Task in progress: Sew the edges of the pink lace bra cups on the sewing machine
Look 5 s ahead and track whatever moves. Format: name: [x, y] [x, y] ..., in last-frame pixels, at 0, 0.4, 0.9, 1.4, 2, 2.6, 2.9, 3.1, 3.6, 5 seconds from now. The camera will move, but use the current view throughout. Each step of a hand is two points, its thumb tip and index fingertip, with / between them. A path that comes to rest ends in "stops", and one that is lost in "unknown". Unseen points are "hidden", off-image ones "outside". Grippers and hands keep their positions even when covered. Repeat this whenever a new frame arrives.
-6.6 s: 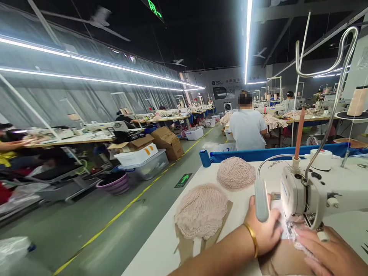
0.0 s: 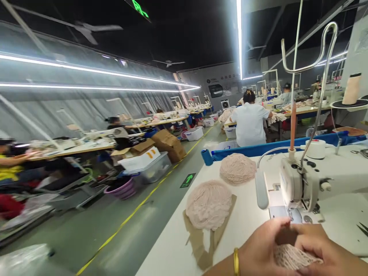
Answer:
pink lace bra cup: [293, 257] [294, 250] [295, 250] [295, 247] [294, 250] [298, 253] [296, 252] [298, 256] [301, 258] [300, 242]
left hand: outside/[289, 225] [308, 261]/[289, 247] [303, 250]/[285, 241] [292, 246]/[292, 246] [293, 247]/[290, 246] [299, 246]/[293, 251] [296, 247]/[291, 247] [298, 251]/[294, 250] [299, 255]/[290, 256] [296, 235]/[291, 231]
right hand: [298, 270]/[301, 270] [300, 247]/[305, 249] [297, 245]/[307, 254] [299, 243]/[304, 253] [306, 250]/[309, 262] [302, 250]/[304, 260] unknown

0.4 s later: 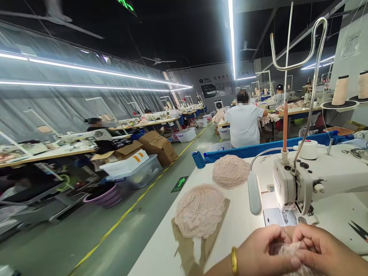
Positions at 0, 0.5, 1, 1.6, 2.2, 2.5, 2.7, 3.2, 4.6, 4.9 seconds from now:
pink lace bra cup: [289, 255] [291, 256] [291, 252] [290, 255] [294, 259] [292, 258] [294, 261] [297, 262] [296, 245] [296, 245]
left hand: [304, 268]/[285, 252] [299, 256]/[281, 246] [288, 251]/[287, 251] [289, 252]/[285, 251] [294, 251]/[289, 257] [292, 251]/[287, 253] [294, 256]/[290, 255] [295, 259]/[286, 262] [291, 238]/[286, 234] [291, 237]/[286, 232]
right hand: [295, 253]/[300, 252] [292, 250]/[302, 258] [295, 247]/[299, 257] [301, 254]/[305, 267] [298, 255]/[300, 265] unknown

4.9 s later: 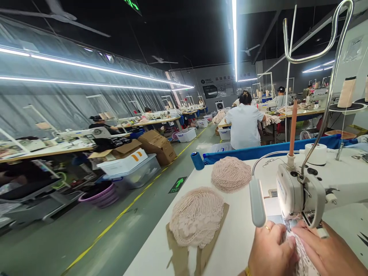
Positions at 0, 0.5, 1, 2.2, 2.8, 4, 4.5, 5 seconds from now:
pink lace bra cup: [301, 258] [299, 258] [295, 247] [297, 254] [296, 245] [292, 235] [293, 238] [291, 235]
left hand: [294, 248]/[290, 242] [297, 267]/[290, 250] [282, 250]/[285, 245] [305, 274]/[293, 268] [296, 260]/[296, 262] [291, 235]/[293, 253] [303, 275]/[294, 271] [294, 259]/[289, 260]
right hand: [307, 239]/[293, 233] [304, 264]/[302, 257] [311, 244]/[301, 242] [304, 264]/[310, 275] [304, 267]/[306, 268] [303, 247]/[294, 238] [314, 262]/[306, 269] unknown

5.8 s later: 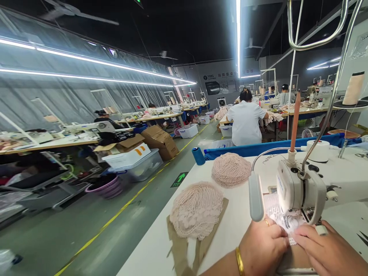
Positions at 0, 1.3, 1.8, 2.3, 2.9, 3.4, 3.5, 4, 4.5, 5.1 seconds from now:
pink lace bra cup: [289, 228] [290, 235] [298, 249] [297, 250] [296, 248] [295, 243] [293, 240] [290, 230] [288, 226] [287, 227]
left hand: [289, 243]/[288, 247] [292, 257]/[273, 250] [280, 251]/[280, 252] [292, 258]/[288, 254] [287, 249]/[285, 246] [293, 258]/[289, 254] [290, 252]/[287, 249] [293, 261]/[291, 260] [286, 241]/[287, 243] [280, 233]/[281, 226]
right hand: [317, 247]/[296, 243] [314, 235]/[301, 232] [314, 240]/[304, 243] [319, 255]/[309, 262] [320, 248]/[296, 243] [316, 256]/[304, 260] [319, 251]/[300, 250] [314, 260]/[298, 262] [318, 246]/[293, 238] [315, 238]/[294, 230]

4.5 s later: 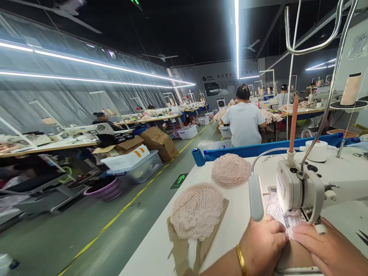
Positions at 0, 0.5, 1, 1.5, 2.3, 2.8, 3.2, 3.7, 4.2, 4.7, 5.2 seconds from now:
pink lace bra cup: [289, 226] [287, 227] [281, 240] [262, 260] [287, 259] [291, 258] [290, 258] [292, 259] [291, 254] [290, 251] [288, 247]
left hand: [286, 241]/[288, 243] [280, 233]/[282, 226] [272, 222]/[268, 225] [256, 251]/[257, 243] [285, 250]/[282, 250] [293, 258]/[298, 249] [291, 251]/[285, 251] [282, 236]/[283, 243] [285, 239]/[286, 244] [285, 236]/[284, 245] [288, 257]/[281, 252]
right hand: [318, 245]/[294, 237] [315, 237]/[294, 229] [312, 250]/[292, 244] [274, 254]/[266, 251] [294, 244]/[294, 249] [295, 240]/[297, 253] [295, 240]/[297, 255] [300, 237]/[294, 245] [306, 243]/[292, 239] [309, 240]/[294, 236] [308, 245]/[294, 235]

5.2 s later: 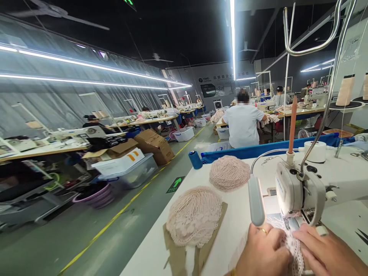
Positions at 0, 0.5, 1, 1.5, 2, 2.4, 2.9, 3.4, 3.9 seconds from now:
pink lace bra cup: [289, 249] [281, 242] [284, 246] [286, 247] [281, 240] [277, 233] [278, 232] [278, 230] [276, 234]
left hand: [289, 260]/[282, 255] [284, 252]/[286, 259] [283, 245]/[284, 248] [291, 257]/[292, 257] [297, 264]/[287, 259] [290, 251]/[288, 253] [292, 256]/[288, 258] [287, 241]/[287, 245] [273, 229]/[273, 230]
right hand: [309, 246]/[295, 237] [301, 249]/[300, 260] [296, 232]/[297, 247] [299, 250]/[302, 263] [307, 251]/[303, 261] [311, 248]/[297, 250] [317, 253]/[302, 258] [310, 243]/[295, 240] unknown

